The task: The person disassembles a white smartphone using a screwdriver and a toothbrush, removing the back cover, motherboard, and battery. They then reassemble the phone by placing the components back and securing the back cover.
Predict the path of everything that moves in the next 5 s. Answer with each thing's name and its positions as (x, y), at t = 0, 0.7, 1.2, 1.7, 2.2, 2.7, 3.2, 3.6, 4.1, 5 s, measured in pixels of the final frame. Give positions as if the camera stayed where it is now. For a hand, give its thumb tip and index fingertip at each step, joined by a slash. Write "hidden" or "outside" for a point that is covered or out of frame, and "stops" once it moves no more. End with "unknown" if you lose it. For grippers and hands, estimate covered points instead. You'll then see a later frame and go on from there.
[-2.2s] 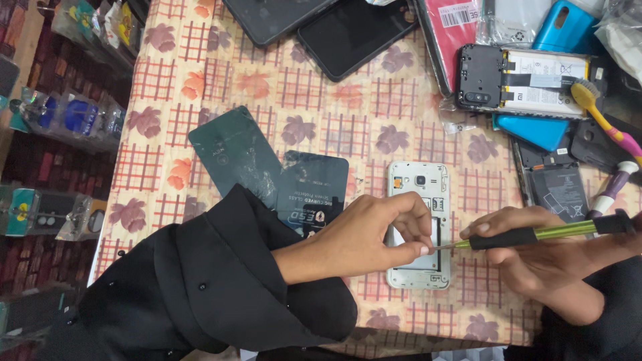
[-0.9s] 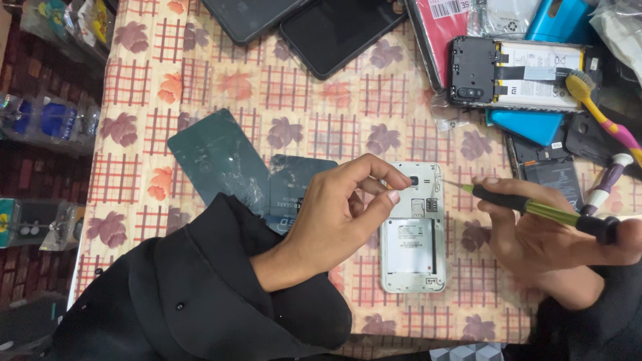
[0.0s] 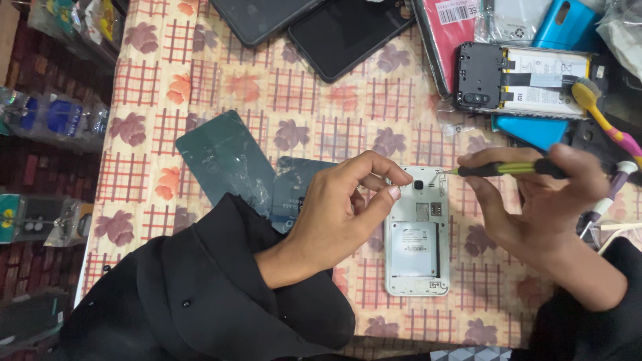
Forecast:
green and black screwdriver: (503, 168) (500, 165) (488, 172) (496, 158) (499, 164) (504, 151) (485, 162) (495, 156) (486, 166) (489, 163)
left hand: (391, 189)/(401, 180) (374, 178)/(373, 169) (363, 178)/(370, 169) (345, 186)/(359, 175) (345, 183)/(356, 174) (350, 191)/(355, 180) (343, 187)/(362, 167) (330, 176)/(359, 152) (366, 182)/(372, 169) (372, 183)/(367, 168)
right hand: (468, 176)/(526, 142) (471, 185)/(545, 147) (463, 178)/(532, 160) (466, 187)/(538, 142) (467, 172)/(540, 143) (469, 178)/(538, 141) (466, 187)/(525, 160) (467, 173)/(534, 133) (455, 183)/(531, 152) (469, 178)/(540, 154)

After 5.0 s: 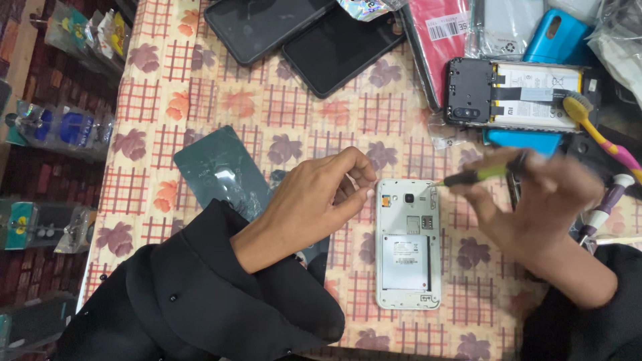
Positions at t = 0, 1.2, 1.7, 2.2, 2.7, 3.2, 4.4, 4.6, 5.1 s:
green and black screwdriver: (481, 174) (555, 280) (541, 287) (529, 299) (500, 184) (477, 195) (470, 194) (469, 184) (464, 195)
left hand: (369, 193)/(365, 179) (402, 234)/(400, 223) (406, 241)/(407, 226) (405, 242)/(419, 220) (376, 195)/(378, 157) (365, 179)/(366, 143) (340, 215)/(348, 212) (341, 217)/(341, 213) (363, 229)/(360, 213)
right hand: (464, 188)/(529, 167) (541, 287)/(519, 248) (511, 310)/(504, 266) (481, 304)/(488, 271) (469, 211)/(497, 169) (450, 213)/(512, 174) (444, 212)/(509, 189) (445, 210)/(507, 173) (441, 217)/(511, 188)

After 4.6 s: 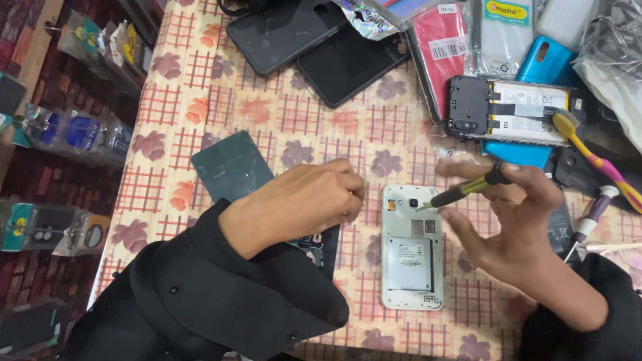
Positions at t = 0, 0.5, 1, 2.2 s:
green and black screwdriver: (464, 190) (460, 199) (456, 216) (452, 220)
left hand: (342, 220)/(343, 216) (364, 231)/(362, 216) (379, 221)/(384, 200) (378, 214)/(390, 194)
right hand: (442, 214)/(500, 178) (438, 221)/(503, 191) (433, 224)/(498, 206) (432, 221)/(431, 203)

